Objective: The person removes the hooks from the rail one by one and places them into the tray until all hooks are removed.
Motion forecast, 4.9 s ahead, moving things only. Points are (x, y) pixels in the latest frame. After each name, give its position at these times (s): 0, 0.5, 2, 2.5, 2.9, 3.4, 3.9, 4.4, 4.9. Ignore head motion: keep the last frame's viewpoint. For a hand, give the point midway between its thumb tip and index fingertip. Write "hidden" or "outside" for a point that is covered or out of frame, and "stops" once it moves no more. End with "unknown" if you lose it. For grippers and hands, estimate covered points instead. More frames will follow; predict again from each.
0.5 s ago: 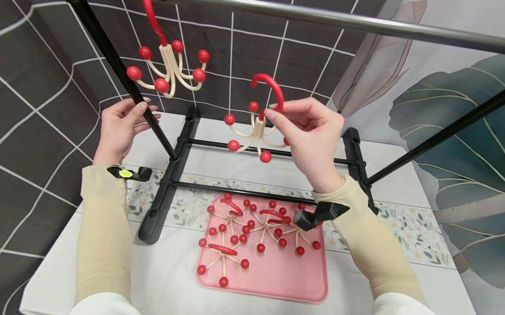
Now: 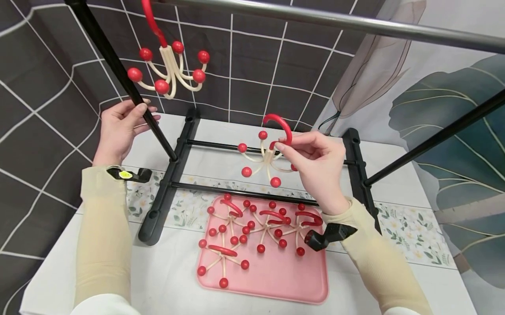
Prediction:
red and cream multi-prong hook: (268, 156) (276, 175) (268, 256) (267, 258) (266, 260) (263, 263) stops
right hand: (286, 142) (295, 163) (289, 256) (284, 257) (282, 259) (279, 264) (281, 260) (302, 217) (309, 165)

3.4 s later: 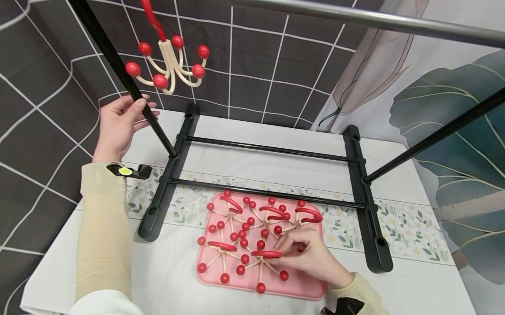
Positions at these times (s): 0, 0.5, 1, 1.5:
right hand: (278, 261) (280, 256) (301, 214) (309, 162)

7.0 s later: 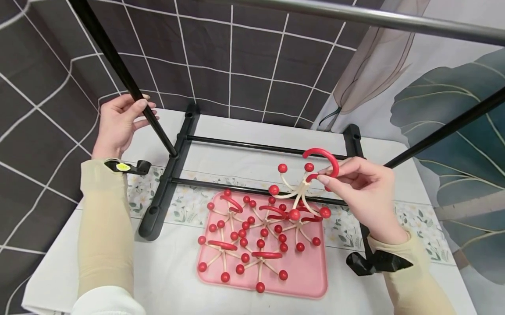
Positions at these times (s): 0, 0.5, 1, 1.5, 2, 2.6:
red and cream multi-prong hook: (305, 186) (310, 209) (314, 240) (312, 256) (305, 259) (303, 262)
right hand: (331, 178) (342, 204) (346, 242) (340, 256) (328, 258) (325, 260)

